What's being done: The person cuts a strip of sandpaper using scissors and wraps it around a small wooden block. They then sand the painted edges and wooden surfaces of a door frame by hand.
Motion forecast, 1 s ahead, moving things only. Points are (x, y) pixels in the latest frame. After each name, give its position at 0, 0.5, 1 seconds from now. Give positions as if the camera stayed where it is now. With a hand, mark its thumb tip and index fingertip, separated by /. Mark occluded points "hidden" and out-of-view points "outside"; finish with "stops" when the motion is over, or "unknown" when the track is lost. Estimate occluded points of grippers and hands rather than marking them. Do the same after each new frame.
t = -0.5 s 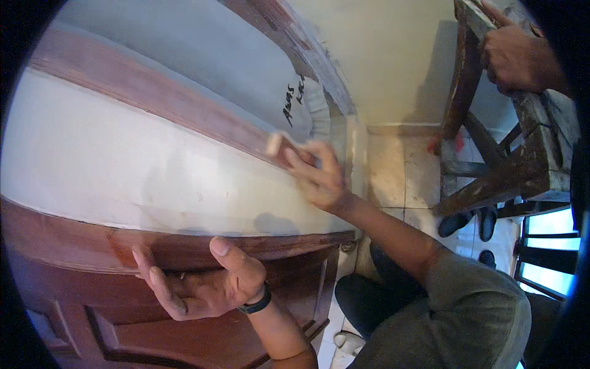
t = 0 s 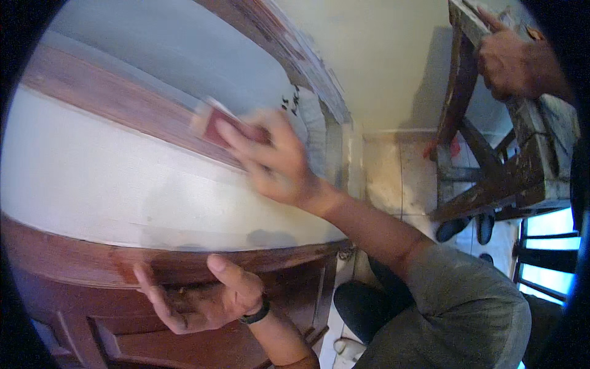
sandpaper-wrapped wooden block: (226, 128) (220, 131) (349, 182)
left hand: (208, 254)/(143, 287) (203, 237)/(130, 270) (200, 238)/(136, 267)
right hand: (240, 157)/(227, 134) (256, 160)/(240, 138) (350, 192)/(348, 180)

